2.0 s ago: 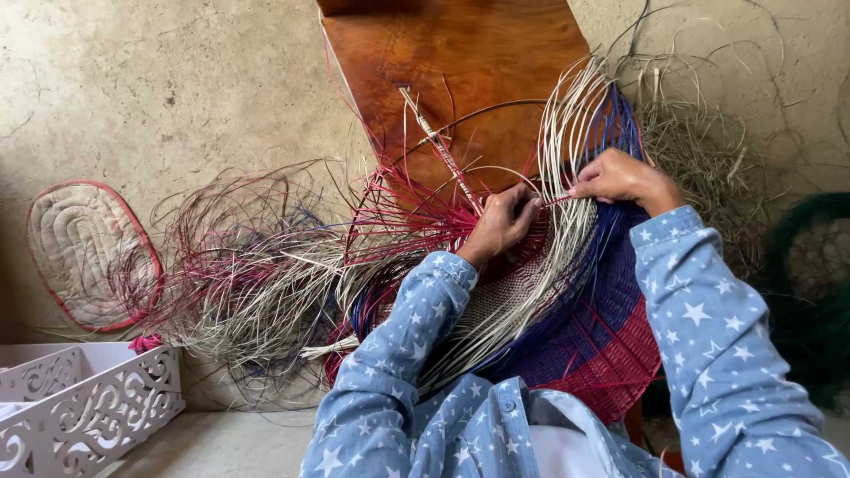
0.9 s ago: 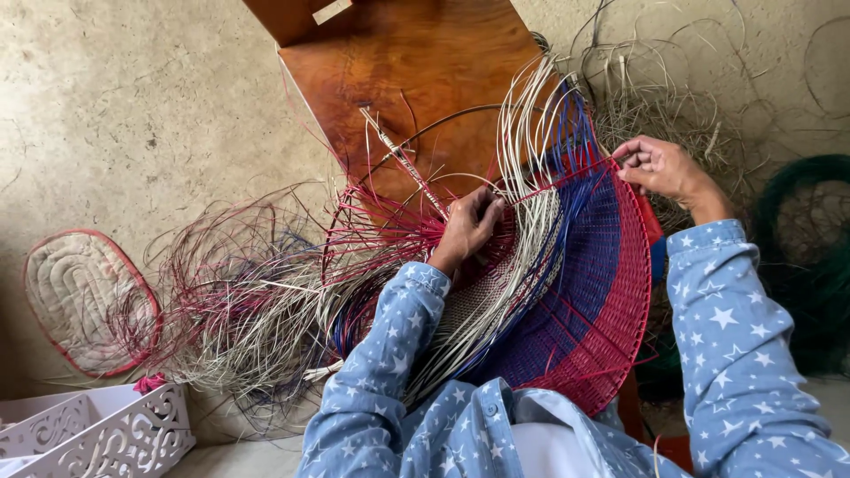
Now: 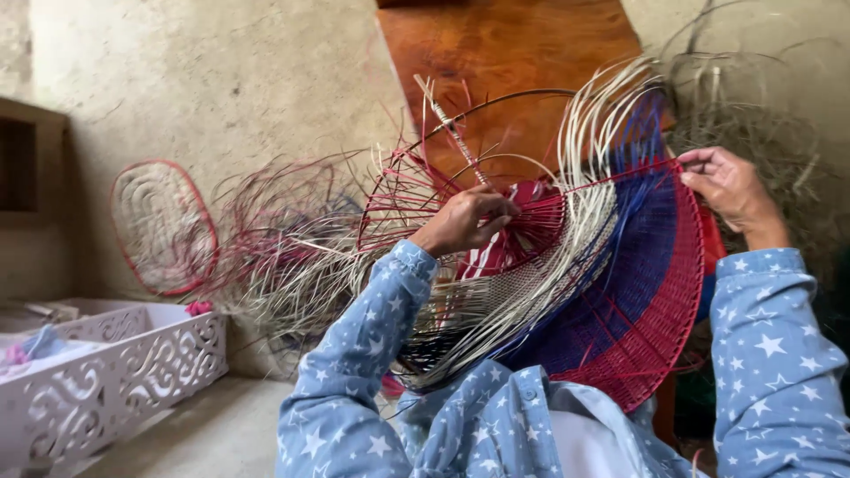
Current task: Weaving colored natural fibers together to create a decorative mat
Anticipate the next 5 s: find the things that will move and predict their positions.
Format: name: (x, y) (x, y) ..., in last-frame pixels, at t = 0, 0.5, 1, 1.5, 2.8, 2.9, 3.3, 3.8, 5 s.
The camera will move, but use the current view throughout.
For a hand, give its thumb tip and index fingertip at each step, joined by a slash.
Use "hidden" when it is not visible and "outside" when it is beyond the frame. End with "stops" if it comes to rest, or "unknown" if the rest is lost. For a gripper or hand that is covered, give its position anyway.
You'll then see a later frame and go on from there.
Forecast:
partly woven red, blue and cream fiber mat: (551, 263) (549, 260) (545, 260) (549, 261) (563, 253) (567, 261) (590, 276) (598, 267) (588, 259)
left hand: (510, 219)/(517, 215) (490, 225)/(489, 232) (466, 227)/(463, 241) (437, 229)/(441, 238) (373, 250)/(377, 249) (379, 256)/(381, 262) (409, 302)/(409, 301) (429, 324)/(425, 327) (429, 327)/(425, 328)
right hand: (681, 177)/(680, 160) (682, 178)/(680, 159) (672, 184)/(668, 167) (672, 189)/(668, 173) (696, 172)/(702, 155) (712, 160)/(718, 144) (582, 235)/(577, 228) (611, 203)/(603, 184) (584, 173)/(588, 175)

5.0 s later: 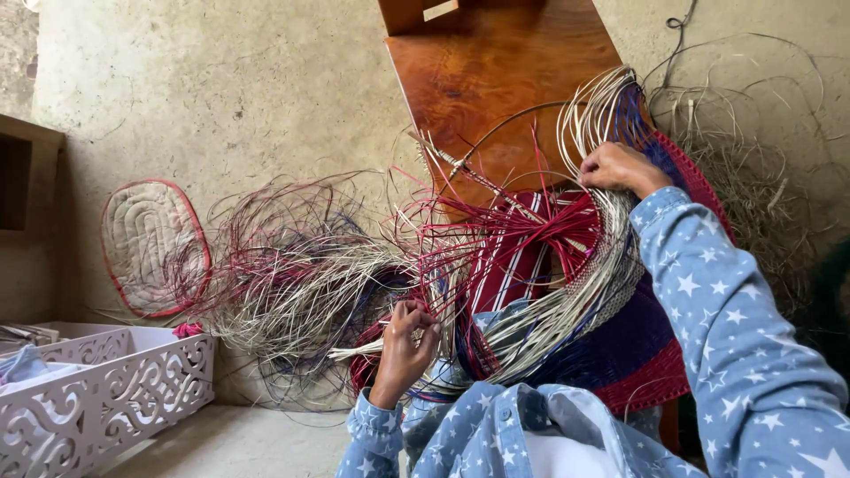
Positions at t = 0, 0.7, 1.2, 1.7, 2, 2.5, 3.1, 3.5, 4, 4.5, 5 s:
partly woven red, blue and cream fiber mat: (587, 259) (593, 247) (605, 255) (592, 252) (585, 262) (587, 261) (590, 260) stops
right hand: (579, 182)/(582, 185) (647, 249)/(684, 187) unknown

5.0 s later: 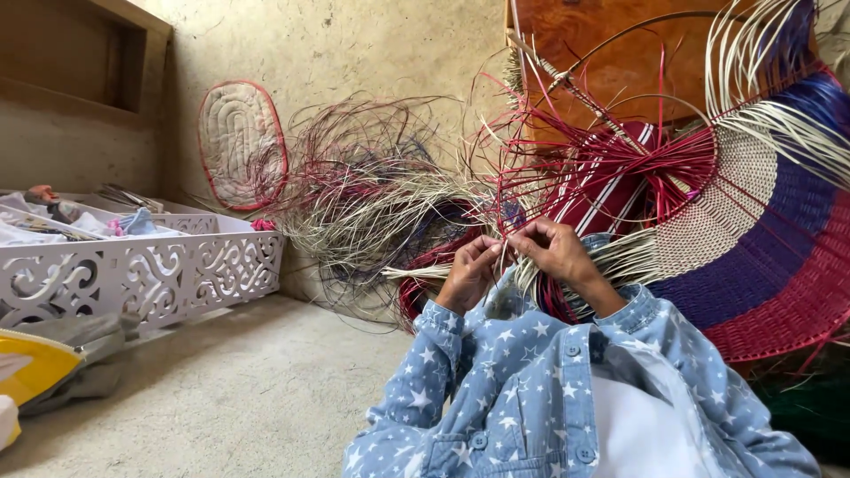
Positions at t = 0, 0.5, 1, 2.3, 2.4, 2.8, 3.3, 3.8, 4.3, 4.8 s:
left hand: (501, 245)/(502, 244) (504, 246)/(506, 243) (504, 247)/(508, 246) (492, 239)/(496, 240) (502, 237)/(505, 240) (515, 243)/(517, 247) (508, 243)/(508, 248) (515, 236)/(517, 238) (516, 241)/(502, 221) (523, 246)/(510, 223)
right hand: (511, 246)/(518, 246) (531, 249)/(534, 246) (522, 247)/(513, 240) (514, 251)/(512, 238) (515, 248)/(511, 239) (509, 244)/(509, 240) (510, 245)/(508, 243) (509, 239)/(509, 237) (512, 230)/(515, 233) (517, 229)/(519, 234)

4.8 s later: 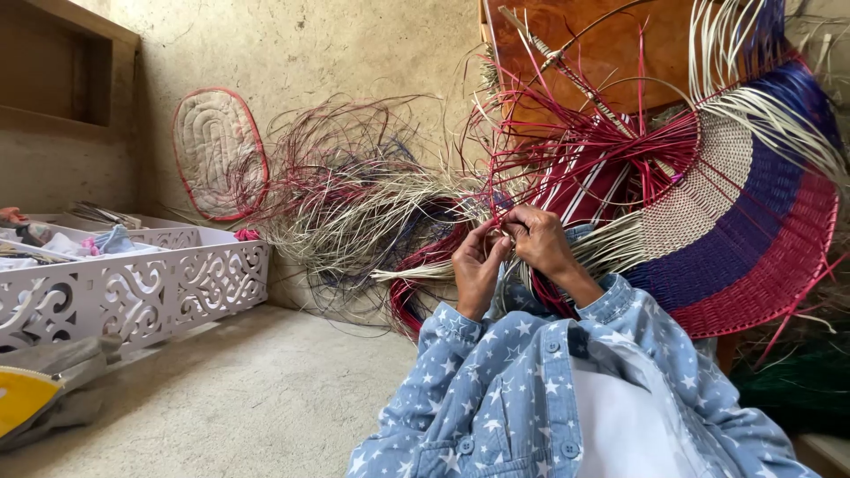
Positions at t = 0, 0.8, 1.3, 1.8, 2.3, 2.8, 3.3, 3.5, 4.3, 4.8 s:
partly woven red, blue and cream fiber mat: (684, 179) (685, 176) (688, 174) (683, 175) (675, 175) (674, 175) (677, 177) (676, 175) (650, 181) (642, 185)
left hand: (509, 240)/(495, 218) (489, 222)/(492, 236) (508, 223)/(510, 229) (509, 224)/(517, 227) (511, 230)/(521, 233) (511, 232)/(519, 238) (510, 234)/(517, 240) (499, 242)/(509, 236) (506, 237)/(520, 230) (506, 244)/(516, 228)
right hand: (503, 223)/(505, 227) (472, 221)/(460, 222) (516, 225)/(517, 228) (516, 237)/(513, 226) (516, 235)/(511, 232) (516, 240)/(509, 234) (513, 245)/(514, 243) (525, 247)/(527, 244) (525, 218)/(524, 219) (537, 214)/(536, 216)

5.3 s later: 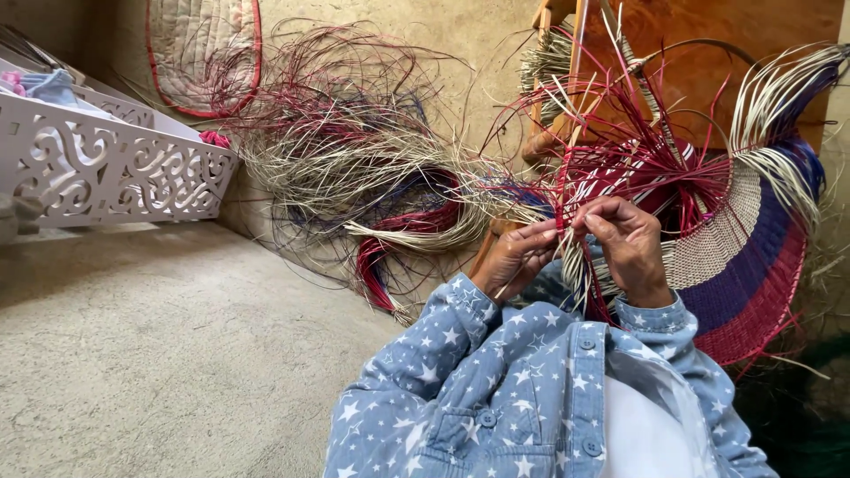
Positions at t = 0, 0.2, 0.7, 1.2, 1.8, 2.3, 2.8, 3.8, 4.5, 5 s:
right hand: (588, 216)/(587, 218) (574, 222)/(574, 226) (580, 225)/(577, 230) (585, 222)/(582, 226) (579, 225)/(575, 227) (576, 228)/(572, 217) (565, 249)/(570, 251) (567, 245)/(574, 251) (563, 242)/(571, 250) (561, 239)/(568, 244)

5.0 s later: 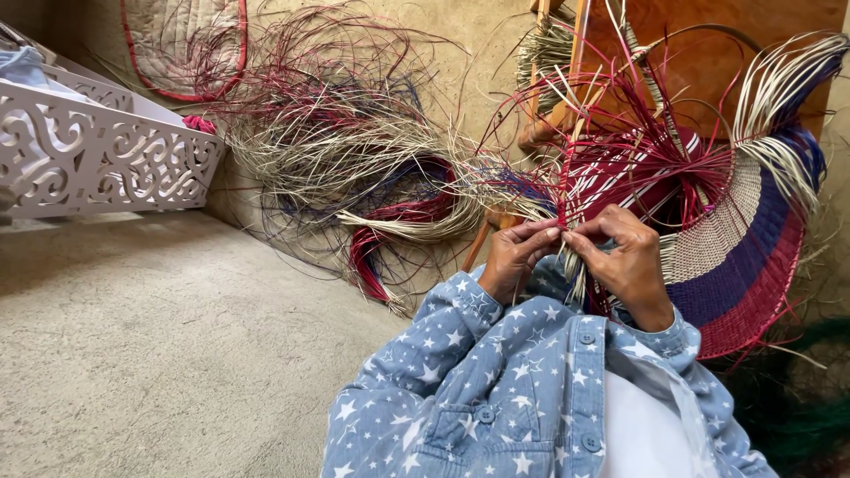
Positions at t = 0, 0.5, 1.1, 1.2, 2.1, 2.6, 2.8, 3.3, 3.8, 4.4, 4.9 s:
partly woven red, blue and cream fiber mat: (720, 203) (721, 202) (721, 204) (722, 206) (729, 206) (736, 208) (741, 208) (747, 207) (751, 210) (751, 209) (739, 206)
left hand: (558, 231)/(557, 219) (557, 231)/(557, 219) (556, 234)/(555, 222) (555, 234)/(555, 222) (545, 222)/(548, 223) (520, 211)/(520, 214) (523, 206)/(535, 216) (546, 209)/(545, 209) (558, 213)/(549, 213) (546, 204)/(543, 207) (532, 208)/(527, 214)
right hand: (565, 234)/(573, 238) (569, 239)/(578, 248) (566, 233)/(579, 237) (565, 235)/(578, 241) (553, 264)/(576, 263) (549, 256)/(566, 263) (550, 251)/(566, 259) (547, 249)/(565, 255) stops

